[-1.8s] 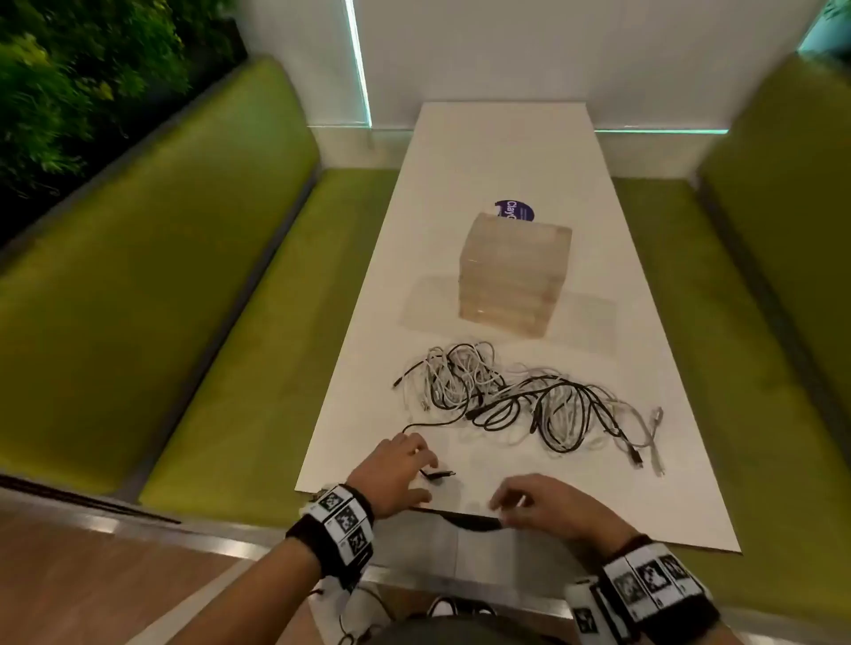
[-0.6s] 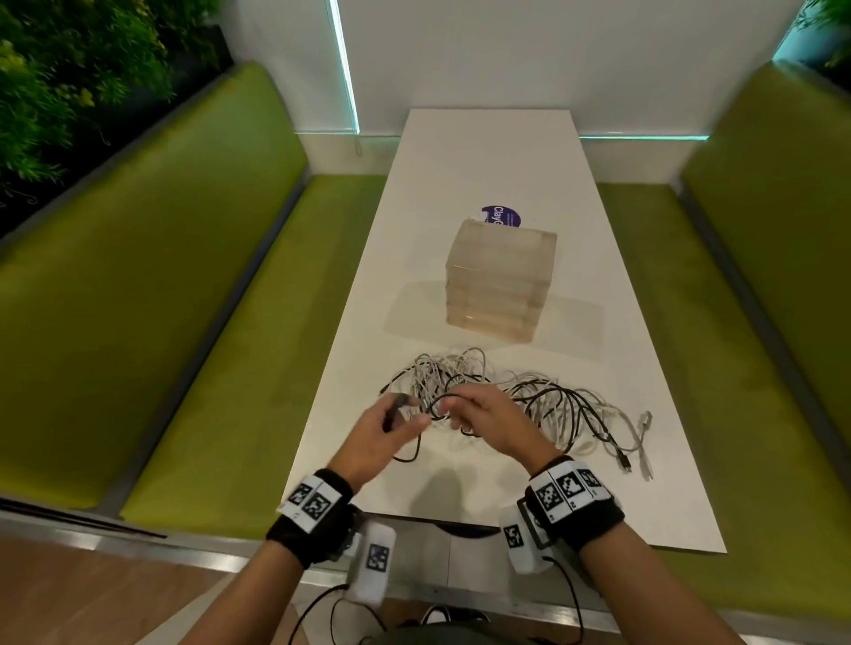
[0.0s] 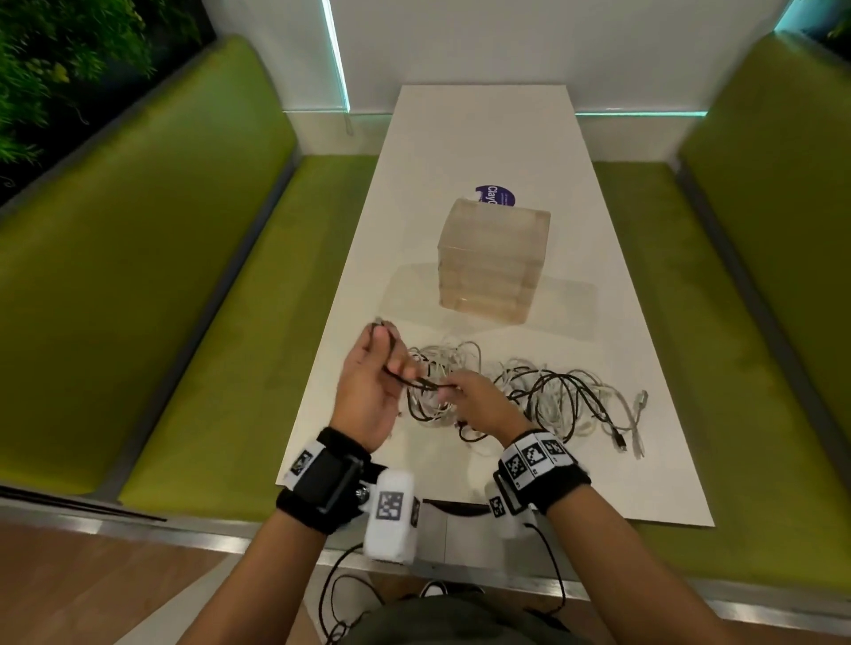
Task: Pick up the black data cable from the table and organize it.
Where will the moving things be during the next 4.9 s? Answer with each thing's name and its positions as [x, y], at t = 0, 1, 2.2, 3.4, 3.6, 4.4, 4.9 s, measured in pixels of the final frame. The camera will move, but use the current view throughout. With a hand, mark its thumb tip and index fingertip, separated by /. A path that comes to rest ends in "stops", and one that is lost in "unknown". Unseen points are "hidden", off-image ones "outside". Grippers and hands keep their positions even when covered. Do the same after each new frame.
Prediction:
black data cable: [419, 383] [431, 333] [394, 295] [405, 406] [432, 470] [410, 511] [441, 484]
thick black data cable: [558, 399] [558, 399] [558, 399] [558, 399] [558, 399] [558, 399] [533, 415]
left hand: [382, 328]/[395, 338] [376, 293]/[361, 321] [386, 280]/[392, 290] [409, 408]/[408, 421] [431, 481]/[431, 488] [409, 439]/[440, 436] [436, 446]/[451, 431]
right hand: [443, 390]/[439, 397] [472, 363]/[470, 375] [478, 351]/[465, 357] [477, 405]/[473, 328] [457, 450]/[433, 411] [491, 598]/[460, 510] [533, 410]/[522, 399]

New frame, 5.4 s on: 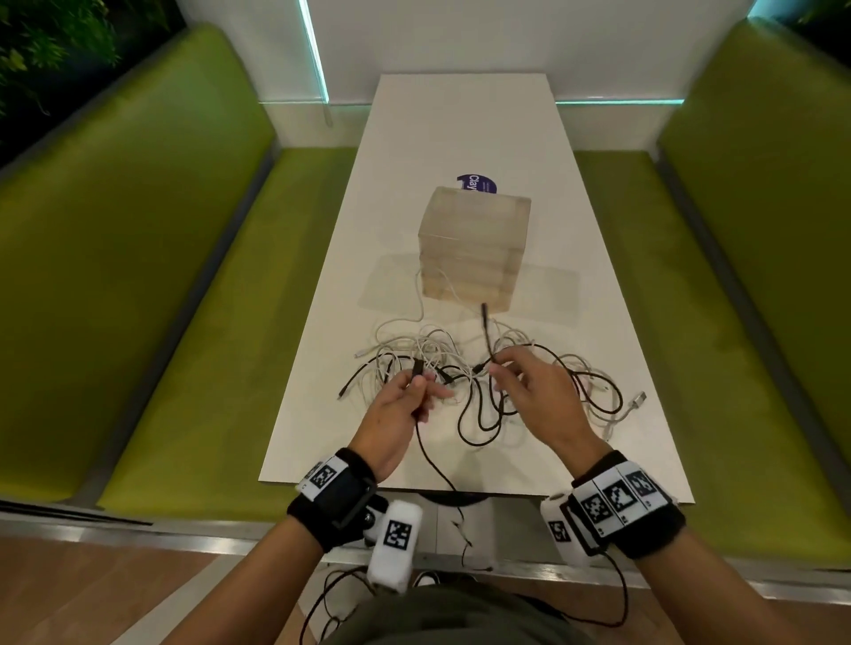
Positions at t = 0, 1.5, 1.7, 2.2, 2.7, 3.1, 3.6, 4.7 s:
black data cable: [432, 463] [431, 326] [442, 328] [403, 454] [454, 346] [413, 423] [424, 341] [441, 342]
thick black data cable: [495, 392] [484, 372] [490, 359] [457, 328] [484, 359] [472, 348] [460, 365] [458, 354]
left hand: [419, 376]/[431, 380] [438, 331]/[458, 336] [458, 331]/[474, 344] [350, 279]/[350, 283] [479, 352]/[486, 350] [436, 311]/[437, 327] [456, 334]/[455, 350] [477, 330]/[463, 362]
right hand: [492, 364]/[493, 364] [461, 360]/[460, 389] [453, 364]/[455, 392] [499, 372]/[512, 397] [483, 344]/[472, 363] [493, 354]/[502, 376] [475, 355]/[479, 371] [462, 347]/[461, 353]

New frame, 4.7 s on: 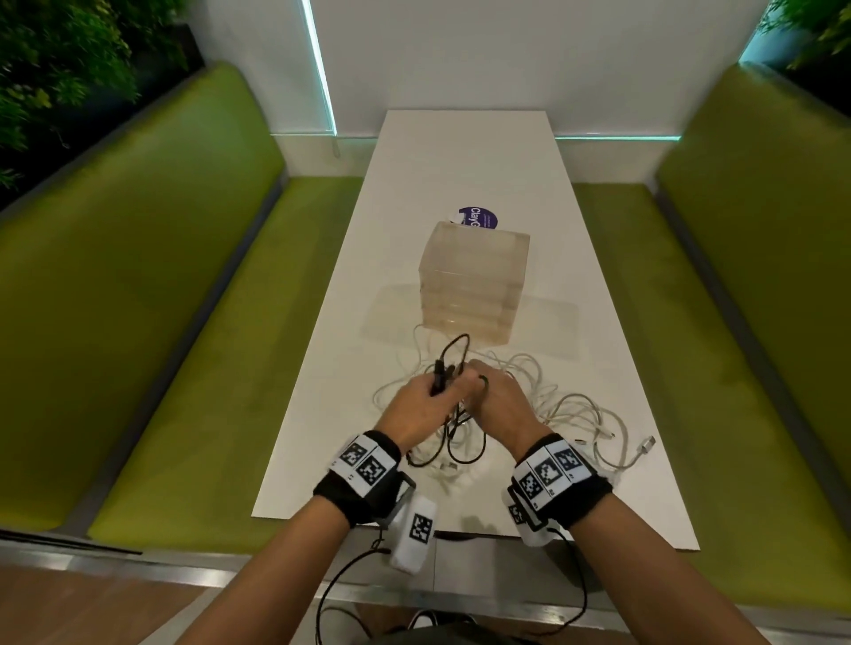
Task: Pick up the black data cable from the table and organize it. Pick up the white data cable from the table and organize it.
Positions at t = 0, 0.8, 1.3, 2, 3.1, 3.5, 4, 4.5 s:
black data cable: [439, 379] [396, 460] [365, 465] [404, 411] [393, 484] [377, 502] [379, 477] [451, 465]
thick black data cable: [452, 406] [420, 394] [351, 355] [403, 454] [423, 473] [373, 474] [402, 452] [460, 445]
grey-white data cable: [598, 428] [598, 428] [598, 428] [598, 428] [598, 428] [598, 428] [607, 429] [547, 392]
tangle of white and black cables: [465, 406] [465, 406] [465, 396] [488, 419] stops
left hand: [474, 368]/[461, 399] [403, 355]/[404, 367] [340, 333]/[333, 344] [408, 433]/[398, 448] [372, 385]/[383, 399] [348, 358]/[356, 376] [396, 369]/[409, 372] [464, 387]/[484, 396]
right hand: [460, 383]/[459, 389] [466, 376]/[468, 372] [470, 400]/[470, 358] [430, 453]/[462, 317] [463, 537]/[459, 525] [477, 589]/[452, 574] [622, 453]/[637, 473] [546, 400]/[548, 393]

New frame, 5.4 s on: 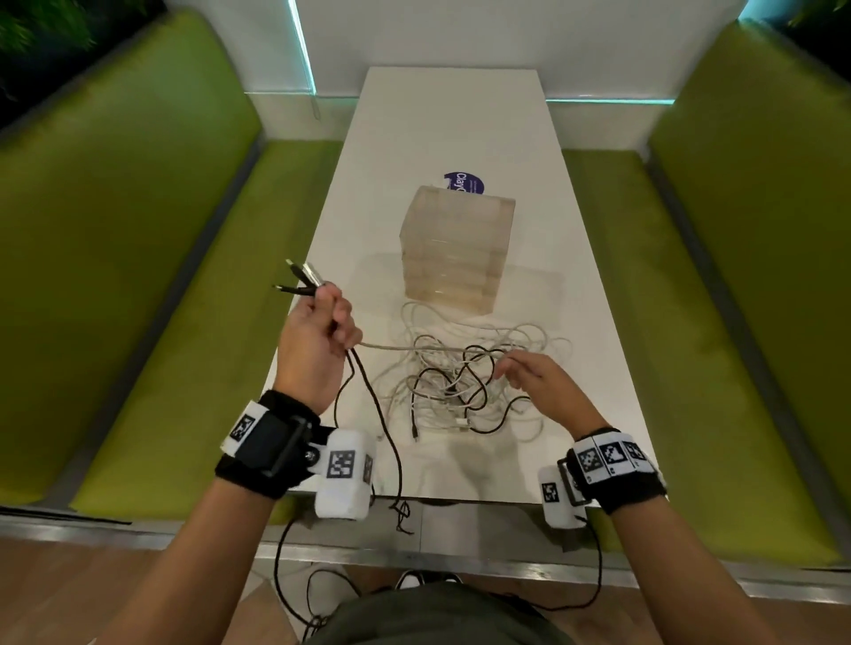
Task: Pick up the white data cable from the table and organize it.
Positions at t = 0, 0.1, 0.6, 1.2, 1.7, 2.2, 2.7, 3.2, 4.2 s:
black data cable: [340, 392] [380, 430] [432, 418] [358, 404] [418, 409] [399, 431] [407, 441] [379, 434] [386, 421]
thick black data cable: [375, 402] [372, 406] [433, 411] [383, 408] [419, 406] [409, 437] [424, 340] [389, 441] [389, 421]
grey-white data cable: [419, 348] [429, 348] [460, 347] [424, 326] [449, 332] [445, 328] [447, 350] [441, 327] [378, 312]
left hand: [327, 289]/[338, 297] [357, 308]/[373, 319] [446, 321]/[456, 343] [371, 299]/[387, 318] [429, 308]/[431, 329] [419, 330]/[415, 356] [443, 331]/[443, 355] [422, 336]/[418, 356] [389, 311]/[386, 321]
right hand: [507, 363]/[495, 379] [500, 347]/[489, 366] [461, 357]/[461, 377] [482, 343]/[475, 360] [467, 353]/[459, 369] [466, 362]/[456, 371] [465, 366]/[457, 375] [467, 360]/[451, 366] [447, 344]/[445, 339]

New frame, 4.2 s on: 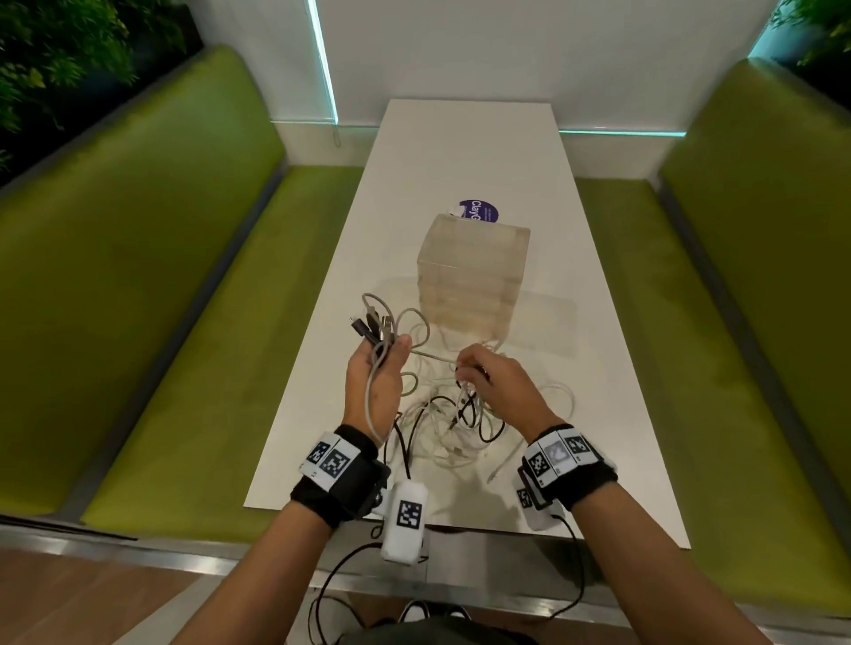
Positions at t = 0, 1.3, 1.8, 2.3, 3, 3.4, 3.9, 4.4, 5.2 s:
black data cable: [402, 446] [380, 414] [398, 472] [396, 471] [395, 474] [375, 464] [378, 467] [392, 470] [423, 463]
thick black data cable: [404, 446] [384, 414] [409, 461] [405, 462] [399, 471] [372, 459] [378, 462] [394, 463] [425, 454]
grey-white data cable: [399, 339] [381, 314] [431, 388] [458, 371] [447, 433] [461, 476] [427, 513] [422, 499] [441, 471]
white data cable: hidden hidden hidden hidden [559, 415] [559, 415] [559, 415] [559, 414] [462, 373]
left hand: [406, 336]/[404, 346] [372, 296]/[370, 315] [462, 401]/[456, 403] [461, 403]/[450, 402] [454, 357]/[444, 383] [385, 346]/[383, 360] [379, 346]/[383, 363] [404, 363]/[417, 380] [449, 365]/[467, 374]
right hand: [461, 369]/[459, 364] [496, 360]/[493, 359] [458, 382]/[446, 350] [478, 356]/[468, 339] [440, 388]/[437, 404] [449, 462]/[451, 462] [475, 540]/[463, 528] [574, 446]/[559, 438] [470, 359]/[481, 338]

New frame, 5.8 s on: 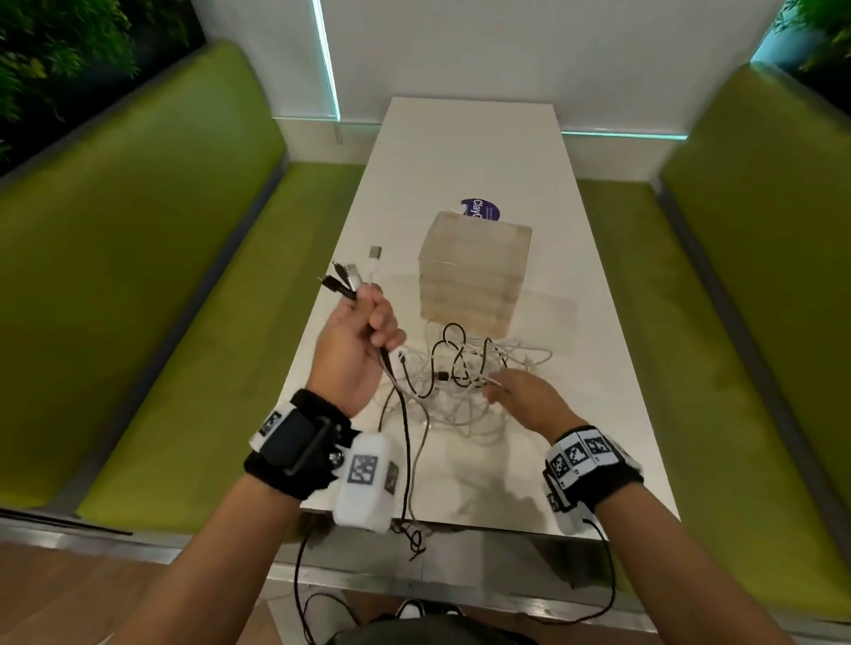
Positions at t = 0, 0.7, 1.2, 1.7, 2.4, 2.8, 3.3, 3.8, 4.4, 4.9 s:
black data cable: [402, 426] [432, 452] [402, 427] [434, 452] [384, 415] [431, 459] [406, 440] [373, 410] [384, 463] [378, 465]
thick black data cable: [403, 412] [432, 452] [403, 420] [434, 452] [394, 424] [431, 459] [409, 440] [391, 437] [384, 463] [379, 476]
grey-white data cable: [419, 452] [444, 452] [421, 437] [442, 459] [398, 430] [459, 363] [413, 329] [377, 421] [422, 377] [371, 462]
white data cable: [432, 372] [471, 362] [448, 335] [467, 357] [397, 324] [472, 360] [443, 357] [390, 309] [440, 405] [450, 515]
left hand: [371, 290]/[382, 303] [460, 366]/[461, 371] [394, 318]/[404, 330] [461, 360]/[458, 366] [369, 303]/[370, 317] [482, 363]/[476, 378] [426, 335]/[415, 356] [369, 302]/[364, 325] [437, 408]/[424, 426] [389, 351]/[397, 373]
right hand: [487, 388]/[488, 401] [473, 368]/[479, 383] [510, 374]/[497, 377] [483, 369]/[471, 377] [498, 373]/[497, 383] [476, 364]/[464, 365] [461, 372]/[467, 375] [506, 363]/[496, 349] [440, 417]/[426, 396] [458, 495]/[445, 501]

